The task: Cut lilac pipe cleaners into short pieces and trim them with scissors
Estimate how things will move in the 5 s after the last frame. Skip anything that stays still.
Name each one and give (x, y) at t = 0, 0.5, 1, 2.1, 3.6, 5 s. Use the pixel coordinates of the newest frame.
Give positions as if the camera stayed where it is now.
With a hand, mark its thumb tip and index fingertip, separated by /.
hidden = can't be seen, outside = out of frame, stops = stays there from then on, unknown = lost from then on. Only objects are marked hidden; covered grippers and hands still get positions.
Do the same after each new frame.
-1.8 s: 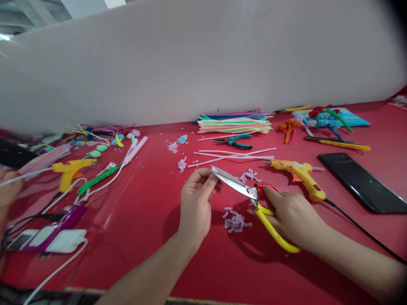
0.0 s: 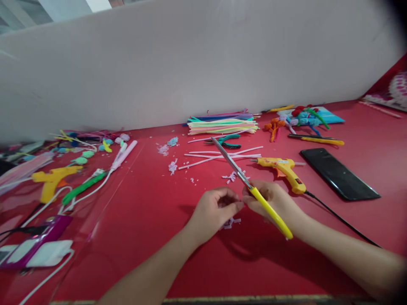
scissors with yellow and red handles: (249, 186) (244, 192) (240, 192) (242, 190) (241, 191) (245, 187)
short lilac pipe cleaner piece: (242, 200) (210, 174) (200, 172) (203, 172) (203, 173) (212, 176)
left hand: (243, 204)/(242, 206) (214, 181)/(212, 181) (203, 177)/(203, 174) (205, 178)/(206, 175) (205, 178)/(205, 176) (214, 181)/(215, 180)

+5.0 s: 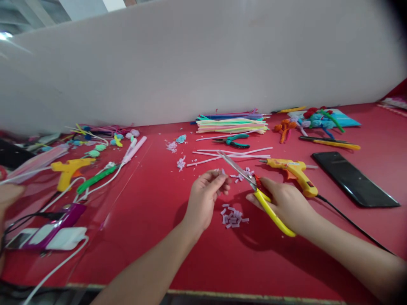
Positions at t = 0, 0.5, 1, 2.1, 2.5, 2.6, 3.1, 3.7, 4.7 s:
scissors with yellow and red handles: (254, 186) (265, 183) (254, 187) (249, 190) (253, 185) (252, 185) (264, 170) (260, 173) (256, 191)
short lilac pipe cleaner piece: (223, 173) (251, 198) (223, 173) (212, 170) (214, 170) (213, 169) (233, 175) hidden hidden
left hand: (225, 178)/(226, 177) (254, 202)/(251, 203) (227, 180)/(223, 179) (217, 175)/(217, 174) (216, 174)/(214, 173) (215, 173)/(213, 172) (232, 175)/(232, 178) (217, 183)/(213, 168) (246, 198)/(244, 199)
right hand: (251, 196)/(262, 196) (256, 198)/(259, 201) (253, 199)/(265, 197) (250, 202)/(264, 197) (252, 197)/(265, 194) (252, 196)/(263, 190) (264, 178)/(275, 181) (260, 184)/(271, 183) (258, 200)/(264, 204)

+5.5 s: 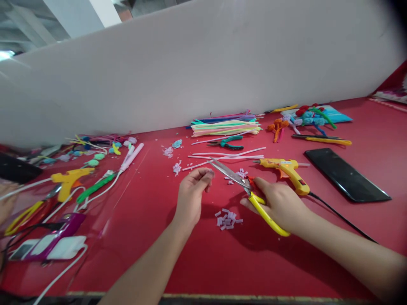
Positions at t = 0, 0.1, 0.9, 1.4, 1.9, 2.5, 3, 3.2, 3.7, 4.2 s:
short lilac pipe cleaner piece: (211, 172) (208, 170) (205, 170) (204, 170) (204, 169) (241, 200) (239, 198) (216, 174) (204, 169) (204, 169)
left hand: (212, 175)/(213, 176) (209, 174)/(210, 173) (207, 174)/(208, 174) (207, 174)/(208, 172) (206, 174)/(207, 173) (242, 200)/(243, 205) (240, 199)/(241, 201) (218, 180)/(218, 179) (207, 175)/(208, 173) (206, 175)/(207, 172)
right hand: (248, 199)/(259, 197) (248, 198)/(258, 196) (247, 201)/(256, 197) (246, 201)/(256, 198) (246, 199)/(257, 199) (247, 199)/(251, 202) (245, 199)/(252, 201) (244, 198)/(256, 199) stops

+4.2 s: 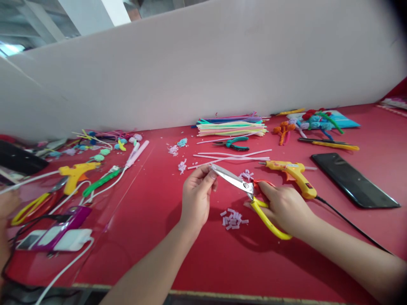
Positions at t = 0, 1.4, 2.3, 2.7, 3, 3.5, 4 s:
scissors with yellow and red handles: (251, 191) (250, 192) (262, 184) (259, 187) (255, 190) (249, 190) (249, 190)
short lilac pipe cleaner piece: (213, 168) (212, 169) (250, 195) (250, 199) (236, 182) (211, 167) (211, 167)
left hand: (215, 174)/(216, 170) (214, 174)/(215, 170) (249, 195)/(249, 200) (251, 201)/(252, 203) (237, 187)/(237, 187) (214, 173)/(213, 169) (214, 173)/(215, 171)

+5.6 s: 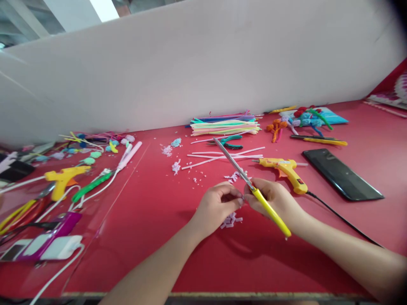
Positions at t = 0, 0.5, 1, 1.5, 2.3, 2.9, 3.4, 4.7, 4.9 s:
scissors with yellow and red handles: (251, 185) (243, 187) (243, 187) (243, 187) (243, 187) (244, 184) (256, 182) (252, 185) (254, 181)
short lilac pipe cleaner piece: (242, 198) (207, 169) (204, 168) (204, 168) (204, 169) (216, 171) (242, 196) (243, 200) (232, 185)
left hand: (246, 199)/(245, 201) (210, 175)/(210, 173) (206, 173)/(207, 171) (205, 173)/(207, 171) (205, 173)/(207, 171) (216, 177)/(217, 175) (241, 195)/(244, 203) (244, 202)/(245, 205) (233, 188)/(234, 191)

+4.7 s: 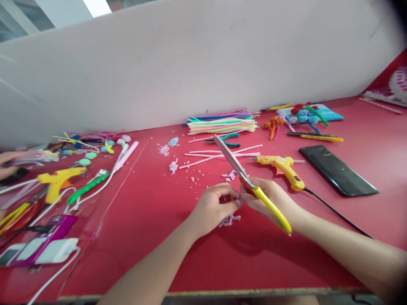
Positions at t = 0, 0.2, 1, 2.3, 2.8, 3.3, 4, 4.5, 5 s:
scissors with yellow and red handles: (250, 183) (251, 179) (241, 186) (250, 169) (245, 176) (245, 186) (246, 192) (243, 186) (244, 186)
short lilac pipe cleaner piece: (241, 198) (230, 184) (203, 170) hidden hidden hidden hidden hidden hidden
short lilac pipe cleaner piece: hidden hidden hidden hidden (223, 206) (232, 197) (241, 199) (202, 168) (205, 168)
left hand: (242, 200)/(242, 203) (231, 187)/(231, 189) (205, 173)/(207, 172) (223, 191)/(225, 191) (222, 205)/(228, 205) (231, 200)/(230, 202) (240, 200)/(241, 201) (204, 172)/(206, 170) (206, 173)/(208, 173)
right hand: (245, 198)/(250, 200) (243, 193)/(251, 194) (244, 196)/(252, 191) (251, 178)/(261, 180) (250, 185)/(255, 186) (249, 195)/(252, 196) (246, 200)/(256, 202) (243, 197)/(254, 193) (244, 197)/(255, 192)

